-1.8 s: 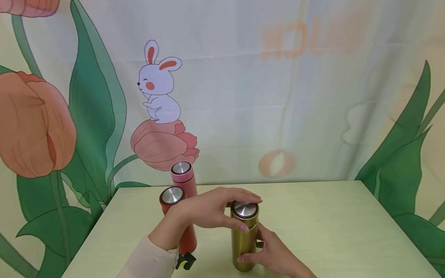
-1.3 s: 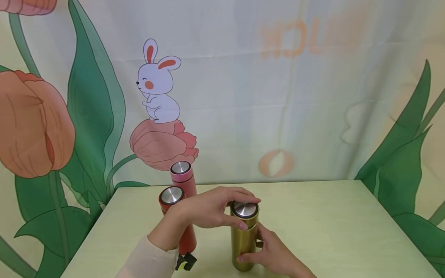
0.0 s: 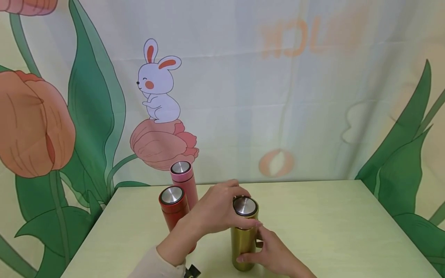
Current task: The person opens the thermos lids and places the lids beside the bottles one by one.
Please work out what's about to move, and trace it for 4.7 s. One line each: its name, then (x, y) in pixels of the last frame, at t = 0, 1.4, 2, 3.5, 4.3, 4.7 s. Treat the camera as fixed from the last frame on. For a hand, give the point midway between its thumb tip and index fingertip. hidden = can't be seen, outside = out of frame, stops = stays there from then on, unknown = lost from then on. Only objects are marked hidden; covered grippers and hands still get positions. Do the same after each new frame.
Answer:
gold thermos lid: (245, 208) (230, 199) (224, 204) (216, 218) stops
left hand: (247, 203) (235, 189) (224, 189) (216, 208) stops

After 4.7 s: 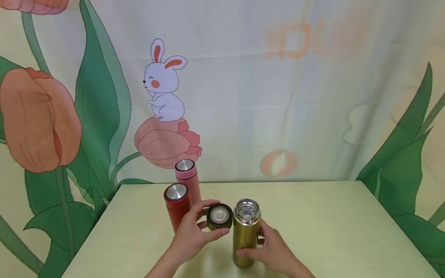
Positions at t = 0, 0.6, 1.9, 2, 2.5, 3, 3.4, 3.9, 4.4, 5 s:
gold thermos bottle: (245, 241) (252, 232) (266, 210) (267, 206) (270, 195) (273, 186) (275, 180) (274, 176) stops
gold thermos lid: (220, 217) (225, 213) (238, 198) (239, 198) (241, 194) (246, 191) stops
left hand: (219, 207) (224, 203) (235, 189) (235, 189) (237, 187) (242, 185) stops
right hand: (234, 225) (239, 218) (252, 198) (253, 196) (257, 187) (260, 179) (262, 175) (262, 170) stops

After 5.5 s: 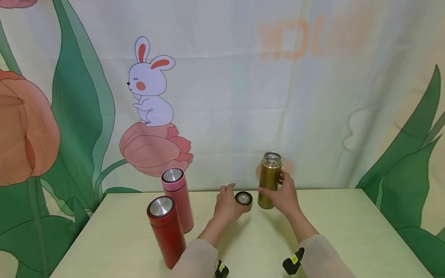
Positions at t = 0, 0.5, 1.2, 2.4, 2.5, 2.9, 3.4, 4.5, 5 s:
red thermos bottle: (169, 239) (169, 239) (169, 239) (169, 239) (169, 239) (169, 239) (171, 240) (176, 242) (192, 242)
red thermos lid: (162, 210) (162, 210) (162, 210) (162, 210) (162, 210) (162, 210) (163, 211) (167, 211) (186, 210)
left hand: (236, 188) (231, 196) (224, 225) (184, 256) (182, 255) (172, 244) (175, 226) (180, 224) (194, 224)
right hand: (260, 174) (266, 180) (247, 208) (203, 234) (200, 234) (191, 231) (182, 226) (183, 226) (194, 226)

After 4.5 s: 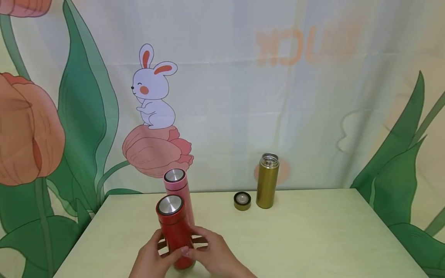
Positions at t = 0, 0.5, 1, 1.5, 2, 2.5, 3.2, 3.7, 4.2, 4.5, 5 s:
red thermos bottle: (178, 239) (193, 238) (206, 234) (222, 234) (235, 236) (238, 240) stops
red thermos lid: (170, 208) (188, 207) (205, 203) (221, 203) (237, 206) (240, 209) stops
left hand: (181, 223) (195, 222) (207, 219) (219, 221) (231, 223) (234, 225) (232, 220) (236, 201) (240, 202) stops
right hand: (184, 225) (195, 225) (205, 222) (218, 222) (228, 224) (231, 227) stops

